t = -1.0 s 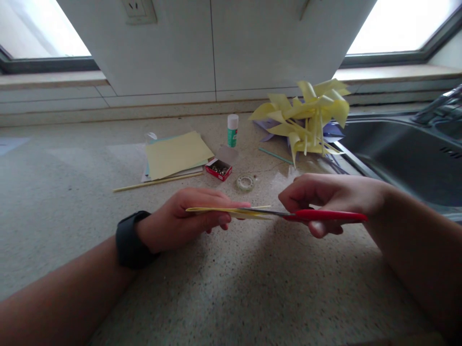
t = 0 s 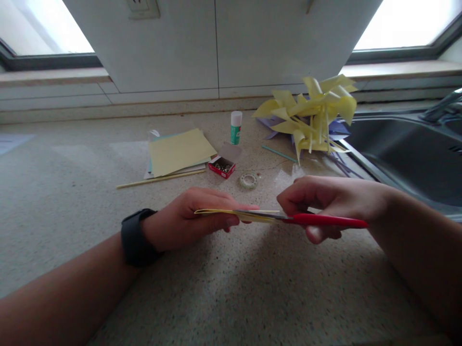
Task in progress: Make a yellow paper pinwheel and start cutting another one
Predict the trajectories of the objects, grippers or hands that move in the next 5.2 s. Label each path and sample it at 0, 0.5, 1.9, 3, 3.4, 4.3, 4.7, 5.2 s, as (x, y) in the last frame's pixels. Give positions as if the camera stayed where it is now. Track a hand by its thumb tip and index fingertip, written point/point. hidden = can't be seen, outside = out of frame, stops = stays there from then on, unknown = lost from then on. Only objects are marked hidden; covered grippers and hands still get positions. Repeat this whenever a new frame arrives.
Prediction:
red-handled scissors: (304, 219) (306, 211) (304, 206) (303, 208) (301, 207) (304, 216) (330, 189) (339, 191)
folded yellow paper: (237, 214) (244, 207) (250, 202) (250, 205) (250, 205) (245, 214) (232, 190) (225, 186)
left hand: (239, 221)/(264, 216) (234, 210)/(249, 179) (230, 201)/(236, 194) (229, 203)/(236, 198) (228, 203)/(236, 199) (239, 226)/(260, 219) (232, 200)/(250, 197) (223, 195)/(243, 192)
right hand: (305, 248)/(312, 228) (319, 236)/(316, 221) (313, 234)/(316, 218) (307, 230)/(311, 217) (308, 231)/(314, 217) (315, 246)/(315, 223) (345, 211)/(331, 200) (362, 213)/(344, 201)

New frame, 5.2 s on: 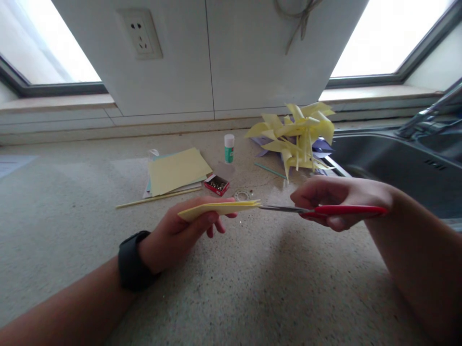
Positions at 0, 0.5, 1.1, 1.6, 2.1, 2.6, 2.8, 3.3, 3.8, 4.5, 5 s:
red-handled scissors: (318, 210) (319, 208) (317, 210) (317, 212) (319, 215) (316, 219) (314, 218) (314, 224) (309, 224) (308, 229) (305, 228)
folded yellow paper: (217, 208) (216, 207) (215, 207) (218, 212) (222, 220) (223, 222) (223, 222) (224, 225) (225, 226) (230, 231) (231, 232)
left hand: (215, 216)/(233, 213) (216, 216)/(233, 209) (213, 215)/(232, 203) (217, 217)/(235, 214) (221, 228)/(240, 226) (221, 230)/(242, 229) (220, 230)/(241, 222) (222, 232)/(245, 218) (220, 233)/(243, 207) (224, 241)/(250, 219) (222, 243)/(249, 214)
right hand: (335, 232)/(324, 219) (334, 230)/(322, 218) (336, 231)/(324, 218) (334, 234)/(324, 222) (339, 239)/(323, 224) (341, 241)/(325, 229) (333, 243)/(325, 227) (340, 253)/(325, 233) (329, 249)/(321, 231) (322, 258)/(320, 235) (321, 259)/(316, 235)

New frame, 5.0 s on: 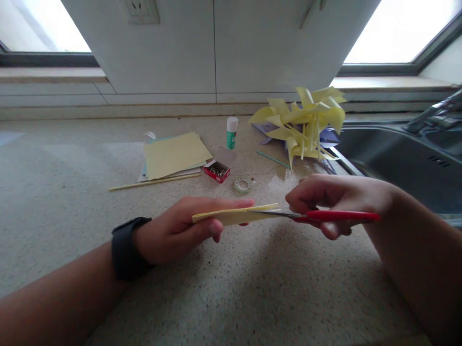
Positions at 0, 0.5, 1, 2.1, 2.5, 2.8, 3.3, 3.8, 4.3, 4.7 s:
red-handled scissors: (312, 216) (311, 220) (308, 222) (301, 231) (299, 229) (296, 229) (295, 230) (295, 230) (293, 231) (311, 205)
folded yellow paper: (234, 216) (236, 220) (236, 221) (241, 228) (241, 226) (241, 225) (242, 229) (242, 228) (242, 228) (228, 214)
left hand: (224, 227)/(254, 199) (226, 235)/(258, 208) (229, 235)/(261, 211) (231, 241)/(263, 218) (231, 242)/(264, 214) (232, 243)/(267, 214) (233, 246)/(267, 218) (234, 243)/(267, 216) (232, 242)/(266, 216) (232, 236)/(256, 201)
right hand: (330, 248)/(323, 223) (333, 250)/(317, 226) (327, 254)/(318, 228) (323, 266)/(312, 234) (316, 263)/(310, 233) (314, 265)/(309, 233) (314, 268)/(307, 236) (314, 269)/(306, 236) (308, 269)/(307, 237) (318, 229)/(317, 214)

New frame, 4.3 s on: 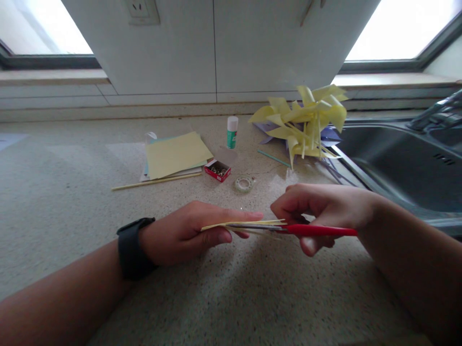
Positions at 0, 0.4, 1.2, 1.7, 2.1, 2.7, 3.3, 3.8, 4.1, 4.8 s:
red-handled scissors: (292, 230) (310, 204) (284, 191) (287, 199) (296, 210) outside stops
folded yellow paper: (242, 227) (228, 213) (225, 211) (226, 213) (236, 220) (249, 249) (261, 325) outside (266, 335) outside
left hand: (232, 240)/(266, 214) (232, 234)/(256, 199) (233, 235)/(239, 195) (235, 240)/(239, 200) (242, 247)/(245, 204) (277, 297)/(261, 229) outside/(252, 271) unknown
right hand: (307, 266)/(306, 236) (318, 227)/(317, 212) (295, 197)/(303, 199) (304, 202)/(313, 210) (291, 215)/(286, 198) (262, 272)/(289, 240) outside/(280, 304) outside/(272, 329) outside/(275, 334) outside

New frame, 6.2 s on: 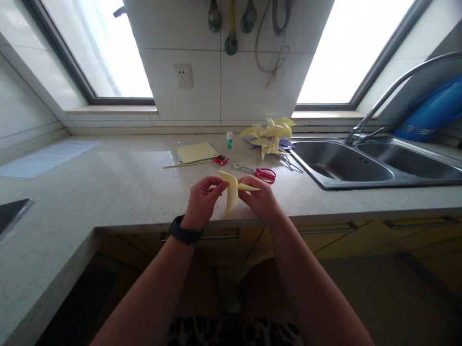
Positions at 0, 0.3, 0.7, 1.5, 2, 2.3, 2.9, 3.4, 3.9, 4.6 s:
left hand: (228, 184)/(225, 184) (228, 183)/(225, 183) (232, 187)/(231, 185) (233, 189)/(232, 178) (233, 192)/(225, 186) (238, 198)/(228, 191) (234, 193)/(224, 193) (236, 198)/(229, 187) stops
right hand: (235, 192)/(240, 193) (232, 195)/(237, 194) (231, 197)/(237, 196) (231, 195)/(236, 196) (236, 192)/(241, 192) (238, 190)/(243, 190) (236, 195)/(241, 194) (238, 193)/(243, 192) (237, 193)/(243, 192) (256, 185)/(243, 184)

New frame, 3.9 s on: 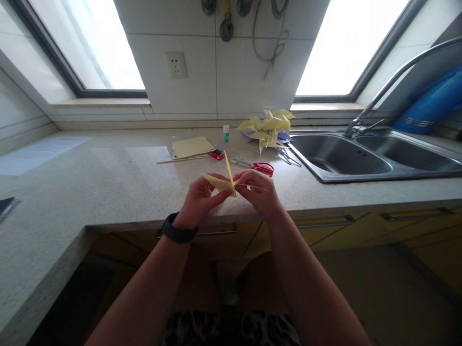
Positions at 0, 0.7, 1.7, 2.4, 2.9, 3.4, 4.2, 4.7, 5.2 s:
red-handled scissors: (256, 166) (256, 166) (264, 174) (287, 226) (282, 261) (287, 258) (277, 256) (275, 255) (282, 212)
folded yellow paper: (229, 183) (229, 181) (209, 199) (211, 227) (222, 246) (222, 248) (225, 245) (225, 247) (219, 217)
left hand: (232, 194)/(227, 182) (232, 196)/(220, 177) (209, 219)/(197, 187) (204, 252)/(196, 243) (211, 268)/(205, 256) (211, 268)/(205, 258) (215, 265)/(210, 253) (213, 262)/(206, 250) (214, 237)/(200, 229)
right hand: (233, 188)/(239, 187) (252, 179)/(240, 179) (264, 177)/(268, 180) (284, 241)/(285, 230) (297, 297)/(283, 264) (303, 294)/(292, 265) (294, 289)/(286, 266) (287, 286)/(285, 264) (276, 235)/(274, 223)

